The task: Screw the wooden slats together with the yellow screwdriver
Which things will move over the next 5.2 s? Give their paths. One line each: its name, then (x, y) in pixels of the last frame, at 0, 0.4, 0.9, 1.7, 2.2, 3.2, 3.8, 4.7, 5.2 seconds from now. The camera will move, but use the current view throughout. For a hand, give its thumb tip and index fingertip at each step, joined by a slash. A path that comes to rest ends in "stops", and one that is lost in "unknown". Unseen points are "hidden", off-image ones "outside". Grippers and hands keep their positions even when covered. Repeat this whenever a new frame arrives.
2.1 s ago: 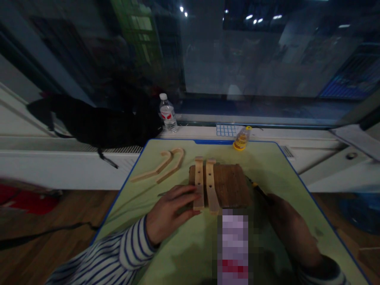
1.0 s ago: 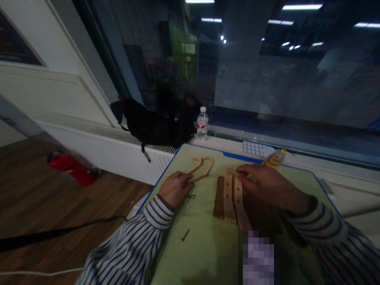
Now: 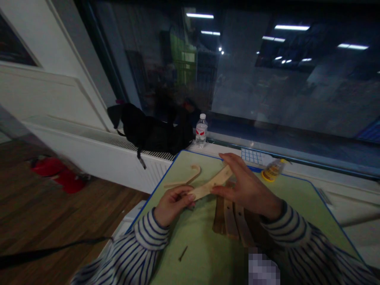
curved wooden slat: (211, 186) (220, 205) (233, 197) (247, 214) (272, 209) (255, 216) (254, 219) (257, 211) (256, 209)
left hand: (197, 195)/(197, 195) (212, 221)/(208, 228) (217, 213)/(223, 208) (258, 213)/(251, 212) (240, 183)/(234, 193) (247, 184)/(246, 184) (260, 190)/(260, 191) (259, 191)/(256, 191) (259, 191)/(254, 190)
right hand: (215, 191)/(219, 156) (219, 212)/(221, 175) (249, 186)/(246, 166) (261, 184)/(254, 176) (276, 177)/(270, 174) (255, 188)/(251, 188) (252, 192)/(246, 187) (257, 274)/(251, 225) (258, 271)/(254, 219)

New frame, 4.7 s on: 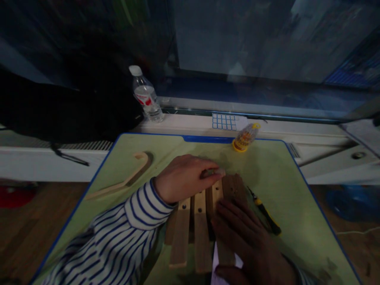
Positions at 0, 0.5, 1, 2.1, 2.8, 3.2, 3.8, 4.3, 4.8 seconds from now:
curved wooden slat: (218, 204) (218, 202) (218, 201) (220, 212) stops
left hand: (222, 177)/(221, 174) (223, 176)/(219, 172) (219, 169)/(212, 179) (220, 172)/(221, 174) (220, 171)/(219, 175) (220, 172)/(220, 175) (221, 171)/(221, 175) (219, 170)/(220, 174) (220, 168)/(219, 169)
right hand: (217, 276)/(212, 222) (218, 275)/(214, 217) (216, 277)/(213, 220) (226, 277)/(226, 241) (230, 273)/(226, 244) (229, 273)/(225, 241) (228, 275)/(224, 240) (227, 276)/(223, 235) outside/(230, 233)

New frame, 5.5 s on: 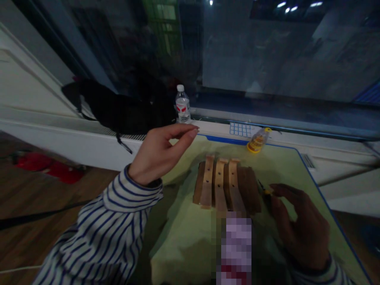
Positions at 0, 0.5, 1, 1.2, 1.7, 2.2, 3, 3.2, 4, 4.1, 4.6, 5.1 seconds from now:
small dark screw: hidden (165, 190) (165, 190) (169, 188) (165, 192) (165, 192) (204, 183) (220, 180) hidden hidden hidden hidden
left hand: (197, 134)/(197, 130) (154, 175)/(159, 171) (170, 188)/(172, 185) (173, 187)/(176, 184) (172, 187)/(174, 189) (169, 184)/(171, 187) (200, 185)/(203, 181) (217, 177)/(218, 166) (208, 137)/(208, 138) (208, 143)/(208, 143) (210, 150)/(211, 150) (211, 151)/(212, 150)
right hand: (273, 204)/(273, 192) (224, 256)/(216, 248) (181, 219)/(175, 208) (182, 205)/(178, 197) (181, 202)/(177, 193) (181, 204)/(174, 192) (206, 194)/(204, 189) (231, 182)/(223, 168) (243, 171)/(240, 168) (241, 172)/(237, 169) (239, 174)/(235, 172) (238, 175)/(233, 173)

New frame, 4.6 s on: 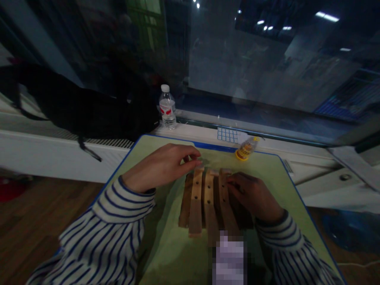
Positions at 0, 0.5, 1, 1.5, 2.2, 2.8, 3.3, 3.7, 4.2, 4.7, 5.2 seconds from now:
yellow and black screwdriver: (263, 215) (263, 215) (263, 215) (263, 215) (263, 215) (263, 215) (263, 215) (260, 210) (259, 201) (280, 191) (295, 181)
left hand: (200, 162)/(200, 160) (201, 163)/(201, 161) (202, 164)/(201, 162) (201, 164)/(201, 162) (202, 165)/(201, 160) (207, 176)/(208, 174) (205, 185)/(205, 182) (195, 184)/(195, 182) (204, 185)/(204, 184) (215, 188)/(213, 189) (220, 195)/(223, 196)
right hand: (230, 185)/(226, 183) (228, 186)/(224, 184) (228, 187)/(223, 185) (227, 188)/(222, 186) (228, 188)/(223, 183) (270, 192)/(266, 185) (265, 191)/(264, 192) (254, 208)/(260, 208) (256, 202)/(260, 204) (275, 190)/(276, 186) (275, 167)/(278, 159)

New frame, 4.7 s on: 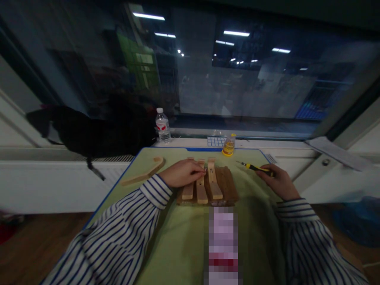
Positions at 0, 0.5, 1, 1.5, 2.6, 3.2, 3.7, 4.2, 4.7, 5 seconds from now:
yellow and black screwdriver: (256, 169) (241, 140) (225, 143) (215, 150) (211, 153) stops
left hand: (205, 175)/(205, 180) (210, 180)/(213, 183) stops
right hand: (256, 173)/(259, 172) (238, 143)/(242, 140) (226, 146)/(230, 133) (216, 154)/(217, 143) (213, 157)/(213, 147) (212, 158)/(212, 147) (212, 158)/(212, 147) (213, 158)/(211, 147) (212, 160)/(212, 150) (212, 160)/(213, 150)

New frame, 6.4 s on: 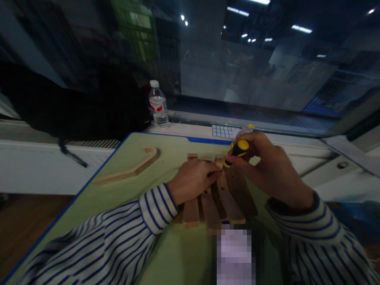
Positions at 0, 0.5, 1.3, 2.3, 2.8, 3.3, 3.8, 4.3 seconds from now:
left hand: (221, 175)/(220, 177) (220, 175)/(221, 177) (221, 175)/(221, 176) (221, 175)/(222, 176) (219, 175)/(220, 179) (223, 163)/(221, 159) (230, 165)/(225, 164) (229, 163)/(226, 165)
right hand: (229, 161)/(236, 143) (229, 162)/(235, 145) (226, 163)/(234, 145) (228, 162)/(230, 143) (229, 160)/(232, 143) (228, 161)/(231, 146) (227, 159)/(230, 145) (232, 159)/(230, 137)

